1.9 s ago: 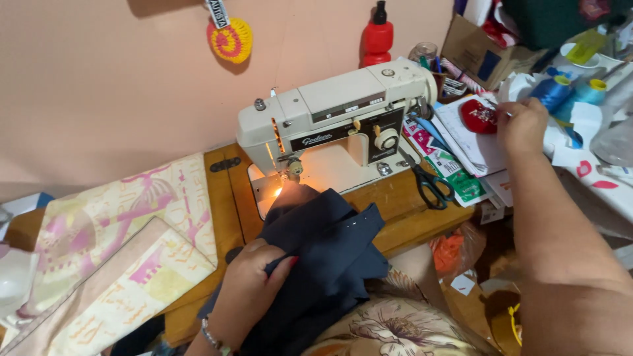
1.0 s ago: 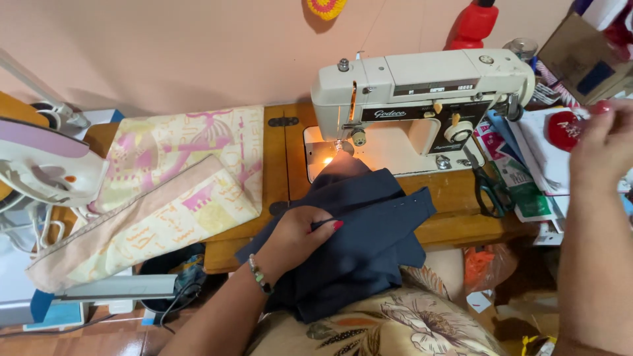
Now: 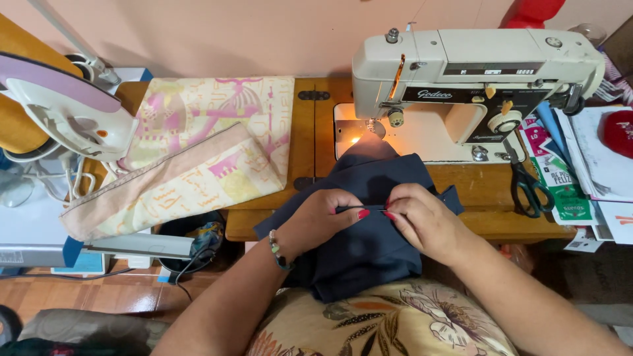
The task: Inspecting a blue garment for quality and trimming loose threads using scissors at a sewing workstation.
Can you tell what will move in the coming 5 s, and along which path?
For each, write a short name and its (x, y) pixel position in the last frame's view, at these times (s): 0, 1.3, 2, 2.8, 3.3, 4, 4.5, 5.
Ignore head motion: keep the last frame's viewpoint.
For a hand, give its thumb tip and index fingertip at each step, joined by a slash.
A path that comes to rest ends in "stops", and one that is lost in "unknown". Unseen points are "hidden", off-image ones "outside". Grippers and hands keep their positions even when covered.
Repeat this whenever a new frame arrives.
small sewing pin: hidden (392, 221) (389, 222) (389, 223) (381, 221) (380, 227) (386, 216) (389, 207)
left hand: (363, 212)/(367, 214) (370, 225)/(384, 222) (364, 220)/(374, 216) (364, 223)/(380, 223) (362, 222)/(376, 220) (363, 226)/(379, 227) (352, 222)/(353, 213) (346, 217)/(334, 210)
right hand: (391, 214)/(389, 210) (400, 220)/(396, 218) (400, 221)/(398, 223) (396, 221)/(396, 219) (396, 222)/(397, 221) (396, 230)/(393, 228) (405, 220)/(403, 214) (415, 211)/(409, 204)

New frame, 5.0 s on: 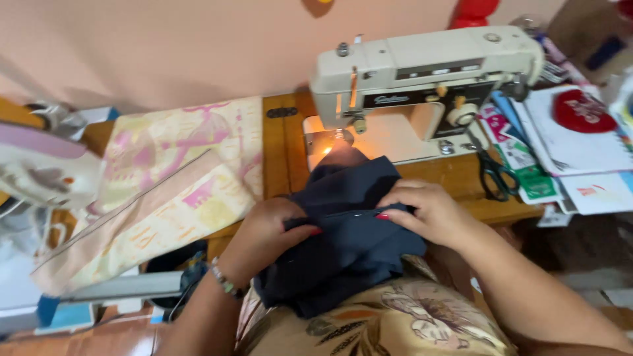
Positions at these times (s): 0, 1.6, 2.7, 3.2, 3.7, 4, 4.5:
navy blue garment: (341, 235) (353, 230) (331, 241) stops
left hand: (319, 230)/(307, 225) (324, 228)/(323, 224) (324, 234)/(328, 225) (322, 238)/(332, 231) (319, 237)/(324, 234) (323, 234)/(321, 229) (319, 237)/(331, 233)
right hand: (385, 215)/(378, 209) (507, 138)/(510, 149) (346, 235)/(342, 231) (347, 238)/(347, 235) (346, 237)/(348, 234) (345, 235)/(343, 232) (347, 234)/(349, 231)

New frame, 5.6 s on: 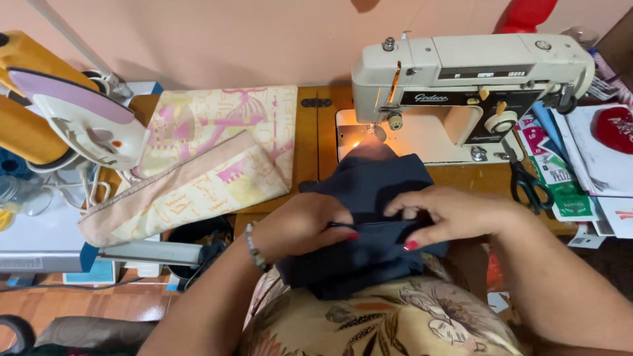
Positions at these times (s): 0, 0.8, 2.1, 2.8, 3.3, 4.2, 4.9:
navy blue garment: (364, 227) (323, 207) (315, 205) (323, 220) (346, 194) (349, 223) (351, 224)
left hand: (352, 237)/(344, 235) (206, 166)/(203, 160) (389, 237)/(404, 219) (345, 202)/(331, 201) (234, 124)/(220, 77) (239, 190)/(233, 168) (233, 176)/(233, 170)
right hand: (411, 249)/(391, 220) (428, 185)/(425, 178) (407, 231)/(412, 224) (410, 212)/(422, 201) (526, 119)/(527, 106) (448, 173)/(443, 151) (450, 168)/(447, 159)

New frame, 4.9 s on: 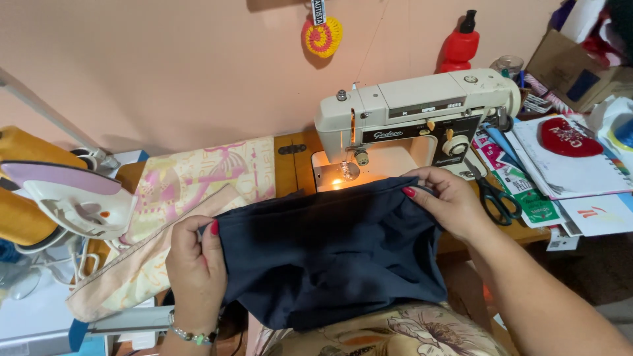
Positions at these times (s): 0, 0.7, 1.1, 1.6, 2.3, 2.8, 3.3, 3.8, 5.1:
navy blue garment: (326, 255) (334, 254) (336, 252) (324, 260) (311, 245) (315, 237) (302, 250) (303, 253) (296, 250)
left hand: (211, 226)/(211, 221) (242, 217)/(235, 214) (262, 222)/(261, 216) (265, 243)/(259, 229) (410, 232)/(403, 238) (406, 235)/(405, 223) (400, 240)/(394, 232) (390, 226)/(387, 218) (366, 206)/(366, 207)
right hand: (410, 191)/(406, 183) (470, 180)/(467, 176) (448, 182)/(450, 176) (419, 211)/(421, 204) (442, 217)/(432, 200) (602, 141)/(600, 129) (595, 140)/(598, 139) (571, 117)/(575, 116) (471, 234)/(476, 217)

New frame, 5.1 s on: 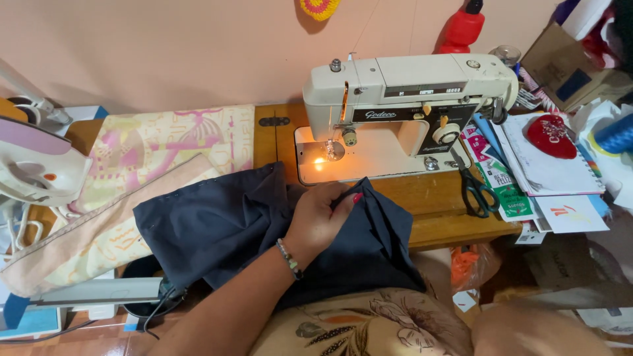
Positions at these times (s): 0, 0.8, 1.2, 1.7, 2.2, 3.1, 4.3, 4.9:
navy blue garment: (277, 237) (314, 232) (286, 236) (295, 232) (296, 227) (304, 236) (311, 234) (312, 230)
left hand: (356, 195)/(355, 195) (364, 142)/(361, 140) (355, 164)/(362, 155) (347, 230)/(337, 225) (326, 236)/(318, 235) (185, 315)/(194, 308) (314, 257)/(298, 252) (316, 250)/(293, 251)
right hand: (476, 240)/(483, 221) (417, 192)/(431, 153) (367, 168)/(369, 148) (409, 123)/(408, 121) (424, 98)/(426, 100) (456, 123)/(463, 127) (477, 166)/(484, 158) (482, 160)/(487, 154)

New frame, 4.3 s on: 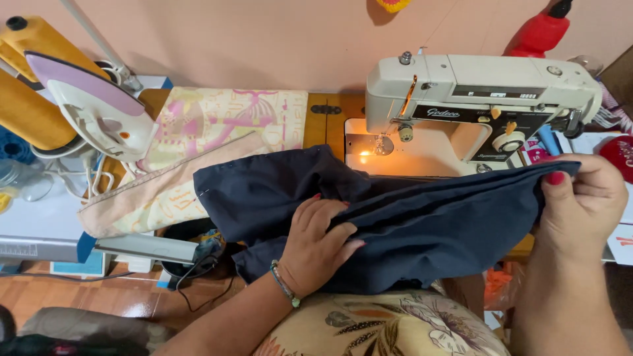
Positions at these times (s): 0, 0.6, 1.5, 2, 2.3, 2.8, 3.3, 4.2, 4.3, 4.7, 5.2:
navy blue garment: (361, 220) (363, 215) (348, 218) (326, 217) (323, 215) (322, 218) (331, 214) (323, 216) stops
left hand: (364, 241)/(348, 234) (365, 235)/(341, 233) (328, 216)/(309, 222) (461, 226)/(446, 178) (441, 227)/(416, 223) (422, 227)/(405, 232) (412, 213)/(409, 211) (413, 205)/(414, 211) (414, 206)/(414, 213) (412, 210)/(407, 203) (406, 207)/(412, 215)
right hand: (553, 174)/(559, 167) (560, 168)/(564, 163) (505, 171)/(504, 165) (461, 205)/(459, 200) (451, 214)/(447, 209) (431, 215)/(428, 209) outside (437, 203)/(441, 194) (434, 203)/(439, 195) (425, 204)/(422, 197) (425, 195)/(424, 189)

